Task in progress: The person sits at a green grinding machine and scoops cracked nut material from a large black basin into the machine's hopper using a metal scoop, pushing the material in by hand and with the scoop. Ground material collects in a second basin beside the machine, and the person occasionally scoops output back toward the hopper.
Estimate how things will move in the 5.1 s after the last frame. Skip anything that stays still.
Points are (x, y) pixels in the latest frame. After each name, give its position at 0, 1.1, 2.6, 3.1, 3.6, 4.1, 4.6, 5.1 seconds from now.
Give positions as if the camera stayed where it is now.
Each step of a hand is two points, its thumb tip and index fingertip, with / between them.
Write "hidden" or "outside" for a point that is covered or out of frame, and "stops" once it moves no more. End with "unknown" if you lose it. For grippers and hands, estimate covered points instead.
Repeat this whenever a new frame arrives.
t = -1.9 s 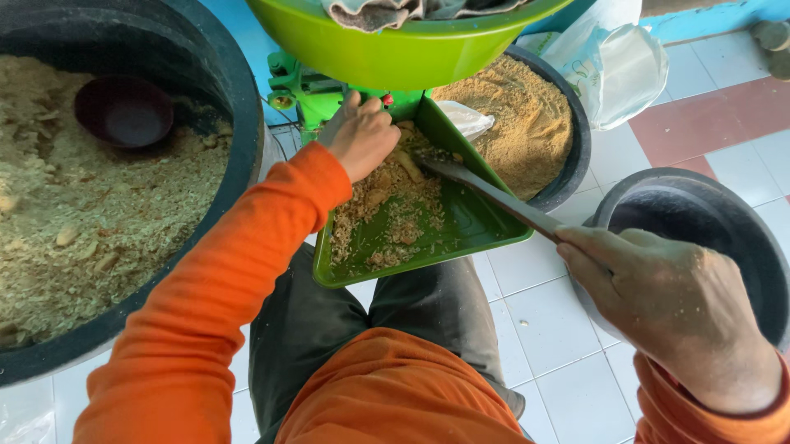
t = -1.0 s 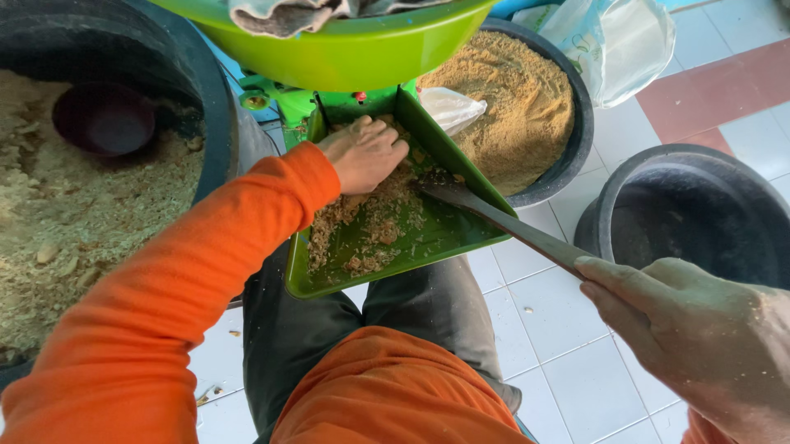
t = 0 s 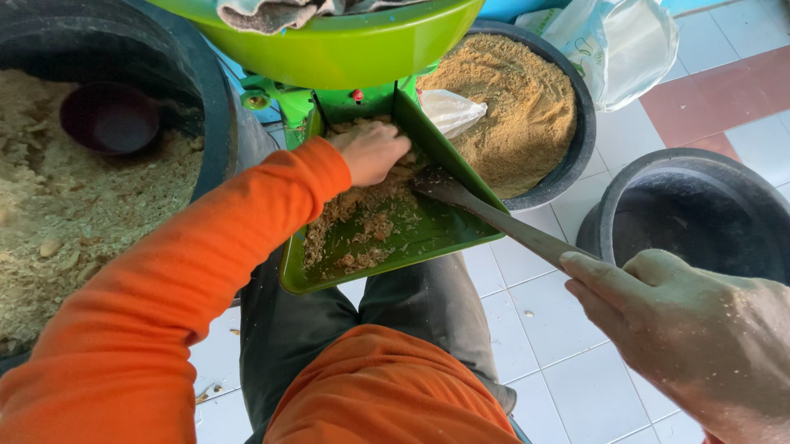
long wooden spatula: (509, 224) (458, 188) (428, 167) (506, 188) (438, 201) (422, 181) (446, 191) (412, 174)
left hand: (389, 156)/(395, 154) (339, 155)/(350, 153) (367, 213)/(372, 198) (361, 168)/(359, 170) (343, 178)/(334, 186) (342, 170)/(330, 179) (356, 166)/(349, 163) (334, 241)/(326, 231)
right hand: (589, 302)/(582, 250) (491, 228)/(495, 208) (458, 208)/(464, 192) (611, 266)/(605, 241) (459, 237)/(465, 216) (449, 222)/(454, 204) (491, 236)/(495, 217) (434, 203)/(445, 195)

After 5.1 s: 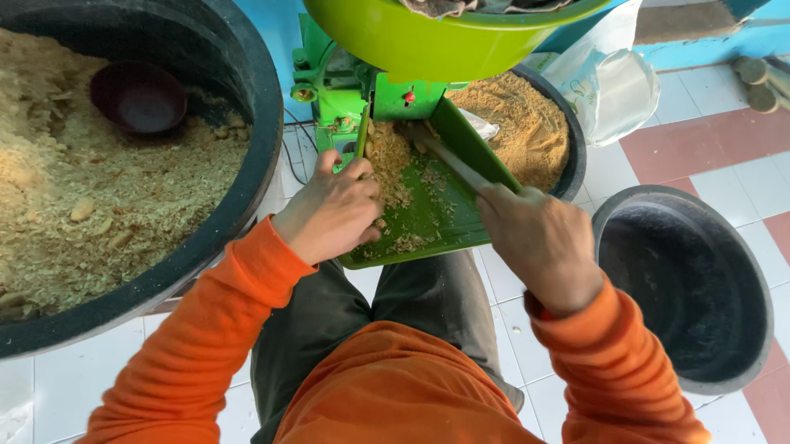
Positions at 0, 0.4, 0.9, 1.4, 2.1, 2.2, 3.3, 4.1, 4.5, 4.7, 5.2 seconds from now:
long wooden spatula: (462, 169) (515, 202) (477, 171) (530, 182) (499, 169) (478, 157) (67, 241) (90, 226) (108, 207) (121, 238) (117, 234)
left hand: (372, 230)/(363, 220) (395, 172)/(385, 178) (353, 228)/(342, 233) (384, 150)/(379, 151) (399, 175)/(399, 132) (400, 167)/(394, 123) (147, 418)/(148, 417) (153, 383)/(153, 382) (151, 371)/(152, 370) (152, 366)/(152, 364) (148, 353)/(149, 351)
right hand: (482, 196)/(489, 191) (579, 262)/(578, 247) (507, 207)/(515, 194) (630, 239)/(623, 224) (607, 238)/(601, 219) (587, 228)/(580, 210) (413, 227)/(376, 250) (460, 195)/(444, 183) (424, 187)/(436, 156) (454, 216)/(463, 179) (400, 179)/(387, 168)

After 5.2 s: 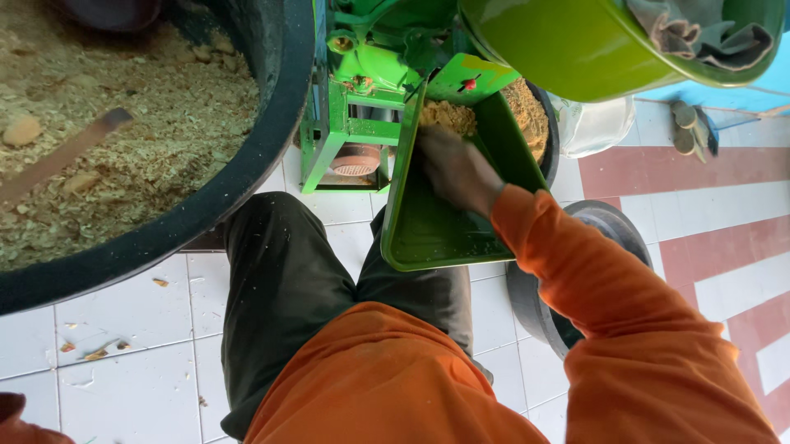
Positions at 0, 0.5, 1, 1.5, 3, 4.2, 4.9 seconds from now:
long wooden spatula: (52, 162) (78, 172) (462, 199) (581, 210) (560, 200) (574, 204) (563, 209)
left hand: (90, 316)/(91, 314) (72, 289)/(70, 287) (327, 177)/(320, 176) (427, 142)/(427, 132) (384, 140)/(378, 142) (397, 148)/(387, 150) (406, 147)/(399, 153)
right hand: (428, 167)/(417, 152) (459, 140)/(453, 120) (572, 262)/(594, 186) (670, 267)/(682, 268) (593, 236)/(615, 239) (619, 266)/(648, 267) (597, 247)/(625, 251)

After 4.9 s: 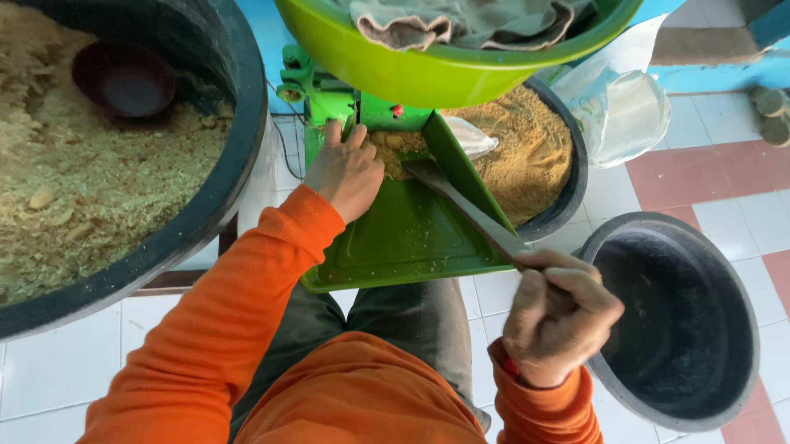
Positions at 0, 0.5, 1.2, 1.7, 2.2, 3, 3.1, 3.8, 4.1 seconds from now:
long wooden spatula: (479, 218) (452, 195) (504, 239) (457, 242) (408, 205) (440, 191) (454, 198) (449, 201) (421, 187)
left hand: (363, 176)/(359, 182) (371, 189)/(365, 192) (361, 217)/(357, 222) (356, 214)/(348, 228) (355, 217)/(348, 233) (356, 218)/(351, 228) stops
right hand: (523, 256)/(551, 258) (485, 252)/(506, 255) (576, 294)/(609, 299) (535, 294)/(564, 296) (447, 280)/(467, 276) (482, 254)/(502, 252) (502, 249)/(522, 249) (482, 254)/(499, 255) (445, 239)/(457, 234)

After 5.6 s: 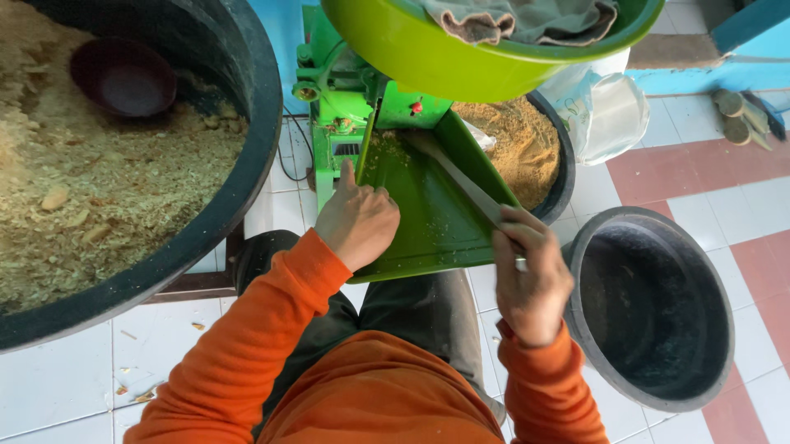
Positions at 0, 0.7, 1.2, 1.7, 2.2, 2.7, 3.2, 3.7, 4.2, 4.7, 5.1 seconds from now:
long wooden spatula: (467, 184) (472, 193) (440, 184) (485, 202) (453, 208) (500, 219) (460, 186) (454, 215) (493, 207) (459, 183) (462, 180)
right hand: (500, 232)/(514, 229) (515, 244)/(527, 242) (463, 226)/(471, 219) (529, 249)/(538, 245) (516, 260)/(525, 256) (569, 269)/(583, 269) (494, 228)/(498, 221) (516, 275)/(521, 267) (553, 274)/(556, 265) (501, 234)/(500, 219) (494, 222)/(491, 206)

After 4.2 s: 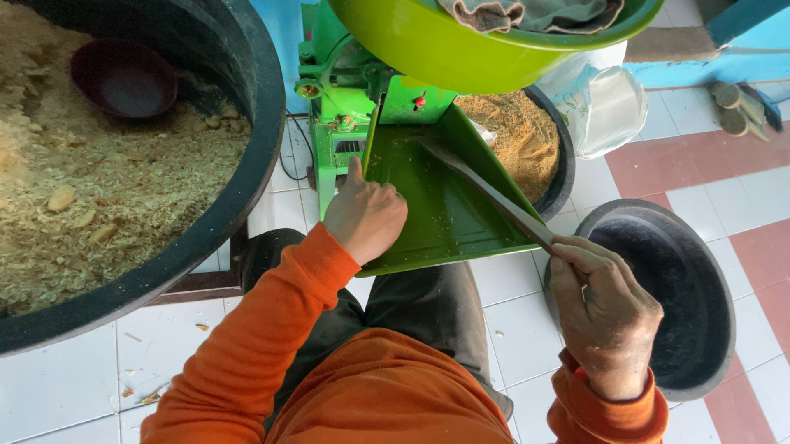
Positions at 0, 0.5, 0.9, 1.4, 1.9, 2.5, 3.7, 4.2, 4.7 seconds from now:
long wooden spatula: (499, 199) (465, 175) (467, 173) (498, 198) (498, 192) (513, 170) hidden hidden hidden
dark red bowl: (125, 79) (125, 79) (125, 79) (125, 79) (125, 79) (125, 79) (146, 74) (116, 59) (175, 126)
left hand: (381, 210)/(376, 219) (383, 206)/(376, 218) (384, 207)/(378, 217) (386, 173)/(395, 150) (381, 177)/(393, 140) (357, 196)/(367, 167) (94, 72)/(71, 37) (116, 60)/(137, 18) (152, 124)/(167, 97)
right hand: (560, 264)/(562, 255) (507, 226)/(506, 211) (499, 214)/(497, 198) (600, 235)/(588, 226) (605, 231)/(596, 225) (613, 233)/(605, 229) unknown

